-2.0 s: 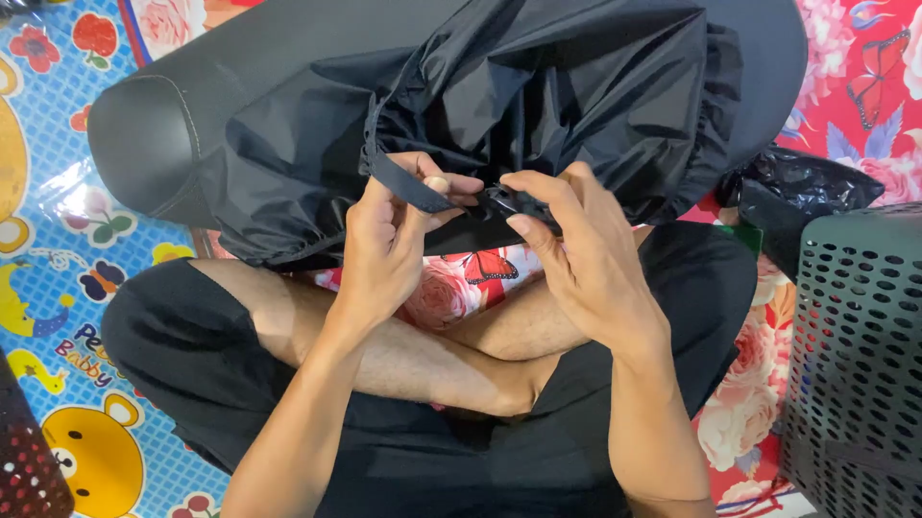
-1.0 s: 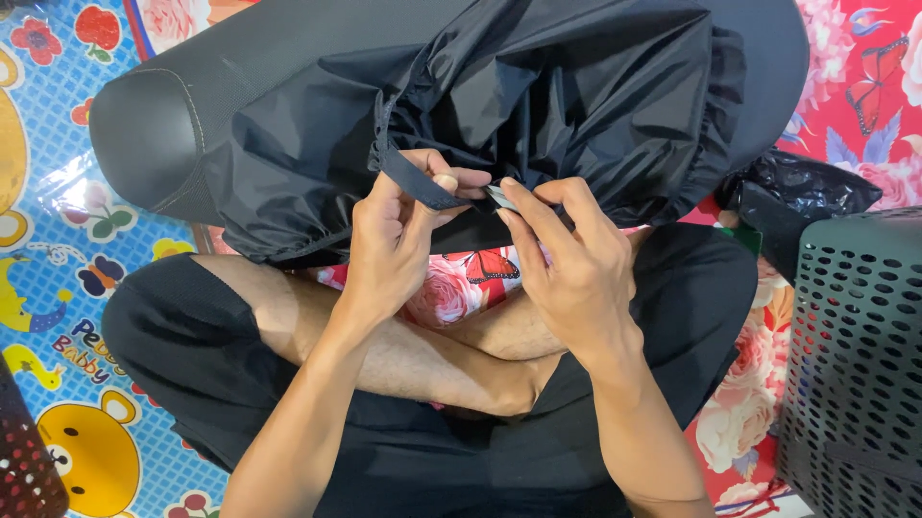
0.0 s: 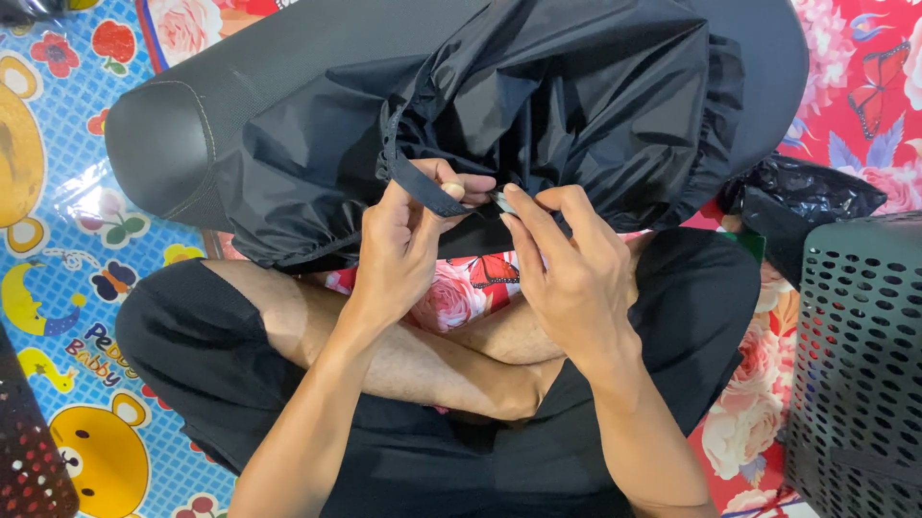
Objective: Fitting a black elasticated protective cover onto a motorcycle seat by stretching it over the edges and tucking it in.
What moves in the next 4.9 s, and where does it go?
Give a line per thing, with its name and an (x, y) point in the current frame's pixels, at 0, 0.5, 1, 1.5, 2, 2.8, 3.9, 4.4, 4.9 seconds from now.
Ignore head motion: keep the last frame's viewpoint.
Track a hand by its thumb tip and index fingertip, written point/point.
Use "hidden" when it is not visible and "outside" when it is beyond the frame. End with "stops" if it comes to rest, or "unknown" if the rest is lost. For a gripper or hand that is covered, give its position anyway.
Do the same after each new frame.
black thread snips: (511, 209) (512, 207) (516, 206) (512, 208) (520, 210) (568, 206) (566, 196) (576, 196) (585, 181)
left hand: (454, 193)/(457, 183) (457, 192)/(460, 183) (451, 185)/(455, 183) (444, 179)/(452, 183) (462, 202)/(468, 188) (443, 178)/(450, 185) (491, 341)/(489, 330) (460, 272)/(427, 283) (448, 229)/(441, 243)
right hand: (515, 215)/(512, 188) (515, 216)/(513, 190) (523, 217)/(521, 191) (521, 219)/(520, 193) (524, 218)/(522, 192) (518, 241)/(531, 176) (517, 196)/(526, 190) (521, 195)/(532, 183) (538, 183)/(546, 174)

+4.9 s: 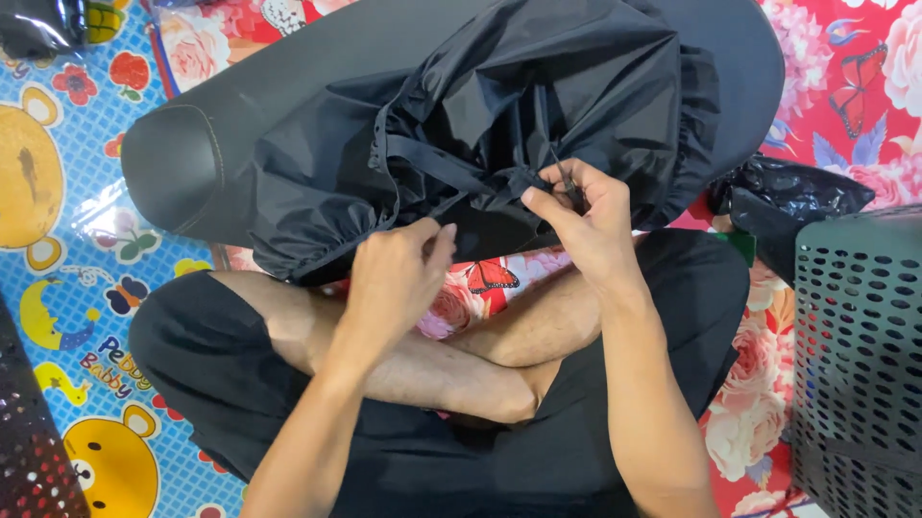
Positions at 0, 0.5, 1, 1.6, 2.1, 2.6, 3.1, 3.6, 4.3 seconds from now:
black thread snips: (572, 190) (569, 181) (578, 184) (473, 216) stops
left hand: (445, 239)/(439, 253) (430, 212)/(439, 207) (422, 187)/(433, 200) (421, 194)/(427, 207) (421, 191)/(425, 203) (422, 193)/(425, 208) stops
right hand: (528, 193)/(536, 185) (539, 175)/(547, 163) (555, 175)/(572, 153) (452, 221)/(460, 201) (460, 207)/(456, 209) (459, 202)/(456, 206) (459, 203)/(459, 205) stops

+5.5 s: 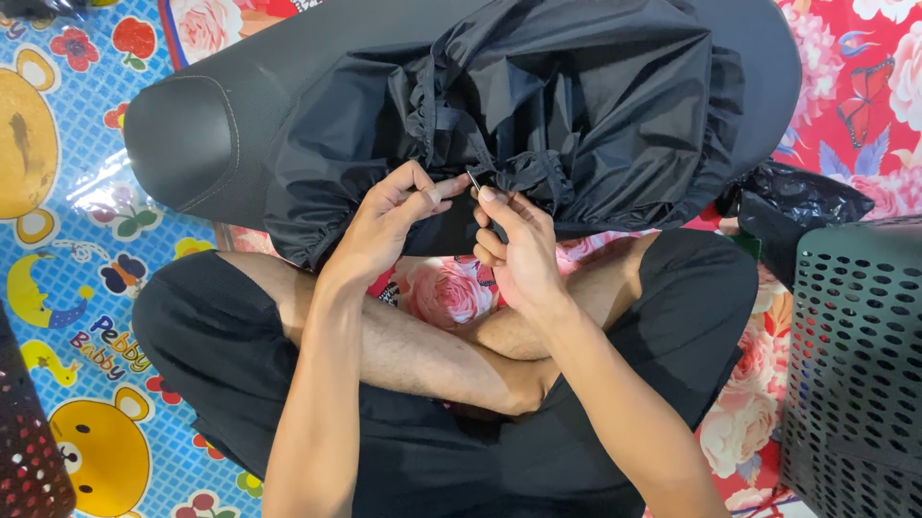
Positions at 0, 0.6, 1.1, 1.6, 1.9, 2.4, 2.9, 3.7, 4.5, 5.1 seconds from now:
black elasticated seat cover: (509, 124) (510, 123) (518, 121) (523, 129) (526, 126) (522, 125) (520, 123) (516, 127) (522, 145) (522, 145)
black thread snips: (487, 207) (488, 207) (598, 188) (587, 178) (590, 175) (587, 185) (567, 209) (625, 147) (596, 167) (603, 187)
left hand: (442, 187)/(442, 205) (437, 193)/(432, 210) (450, 214)/(450, 230) (492, 294)/(493, 297) (488, 300)/(480, 292) (500, 201)/(509, 199) (494, 200)/(471, 176) (428, 202)/(450, 180) (383, 166)/(388, 199) (379, 170)/(376, 205)
right hand: (483, 195)/(480, 195) (484, 192)/(476, 190) (523, 188)/(577, 133) (546, 166)/(547, 163) (538, 166)/(548, 166) (531, 201)/(547, 186) (519, 238)/(524, 207) (600, 154)/(587, 159) (551, 228)/(567, 174) (574, 192)/(566, 199)

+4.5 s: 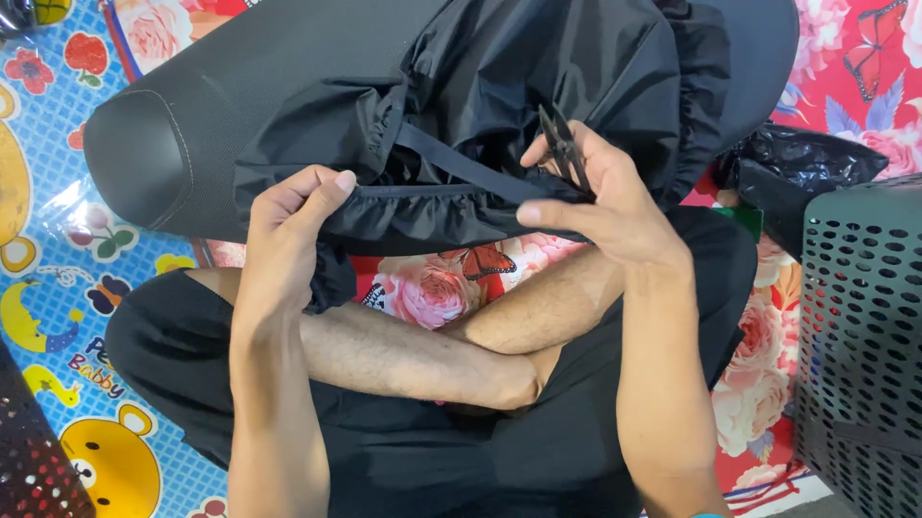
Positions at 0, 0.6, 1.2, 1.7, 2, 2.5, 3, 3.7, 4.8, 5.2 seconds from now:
black elasticated seat cover: (483, 132) (484, 131) (477, 131) (430, 109) (405, 101) (393, 116) (388, 107) (365, 116) (374, 136) (385, 138)
black thread snips: (563, 150) (577, 169) (573, 166) (530, 171) (592, 149) (594, 135) (579, 147) (604, 156) (745, 121) (699, 124)
left hand: (341, 167)/(349, 200) (336, 171)/(337, 207) (218, 156)/(233, 171) (80, 90)/(102, 102) (74, 82)/(78, 87) (311, 159)/(303, 134) (407, 163)/(397, 178) (286, 128)/(299, 172) (220, 162)/(222, 177) (419, 165)/(419, 171)
right hand: (520, 218)/(534, 159) (547, 176)/(540, 185) (528, 214)/(527, 191) (541, 191)/(538, 162) (532, 179)/(589, 182) (537, 167)/(585, 169) (525, 174)/(574, 182) (559, 177)/(604, 192) (665, 161)/(706, 157) (611, 137)/(669, 146)

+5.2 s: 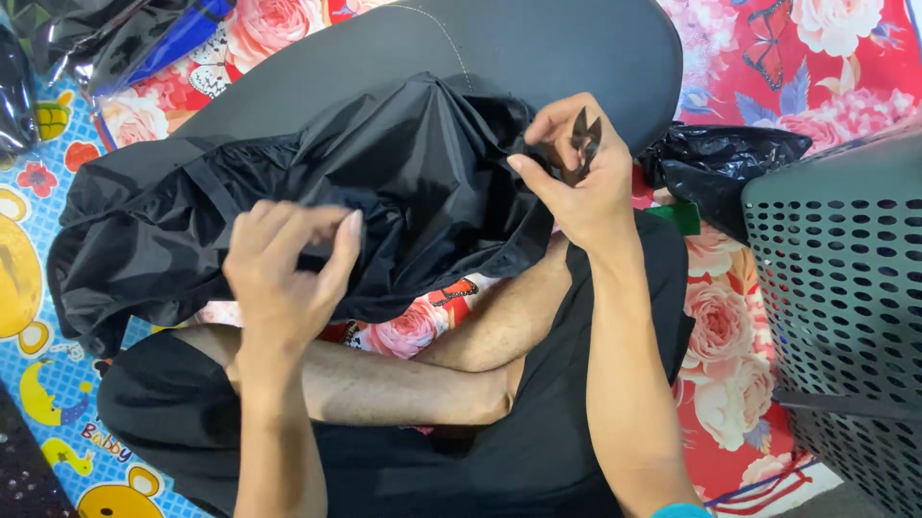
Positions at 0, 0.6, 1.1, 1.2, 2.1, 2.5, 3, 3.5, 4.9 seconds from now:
black elasticated seat cover: (317, 201) (317, 218) (334, 199) (334, 194) (309, 167) (296, 161) (292, 203) (313, 183) (334, 205)
black thread snips: (585, 141) (606, 123) (542, 199) (531, 210) (532, 239) (530, 185) (551, 192) (633, 162) (571, 177)
left hand: (347, 219)/(345, 223) (486, 130)/(500, 120) (458, 85)/(462, 73) (408, 77)/(427, 74) (234, 157)/(234, 113) (261, 153)/(253, 127) (488, 201)/(461, 173) (242, 157)/(287, 142) (426, 176)/(438, 171)
right hand: (517, 166)/(562, 164) (528, 179)/(585, 165) (529, 133)/(537, 199) (536, 130)/(539, 202) (539, 153)/(532, 213) (505, 132)/(530, 191) (502, 165)/(539, 207) (592, 135)/(610, 173) (504, 169)/(551, 204)

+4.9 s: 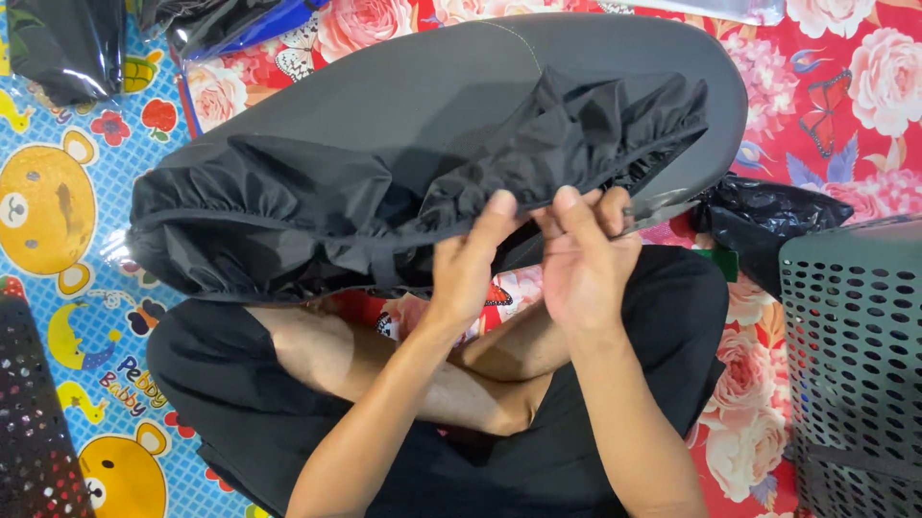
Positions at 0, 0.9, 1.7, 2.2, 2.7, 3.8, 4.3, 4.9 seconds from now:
black elasticated seat cover: (411, 201) (420, 179) (425, 189) (470, 176) (468, 182) (450, 178) (460, 169) (502, 181)
black thread snips: (637, 213) (672, 211) (626, 209) (668, 203) (662, 198) (682, 178) (633, 231) (653, 213)
left hand: (508, 189)/(516, 186) (377, 196)/(410, 159) (471, 223)/(509, 199) (457, 208)/(464, 238) (449, 168)/(439, 189) (389, 166)/(401, 190) (408, 172)/(424, 170) (471, 183)/(512, 168)
right hand: (573, 196)/(612, 235) (614, 187)/(641, 222) (552, 202)/(588, 235) (605, 188)/(633, 223) (585, 194)/(624, 230) (602, 173)/(638, 216) (565, 206)/(594, 254) (587, 188)/(617, 228)

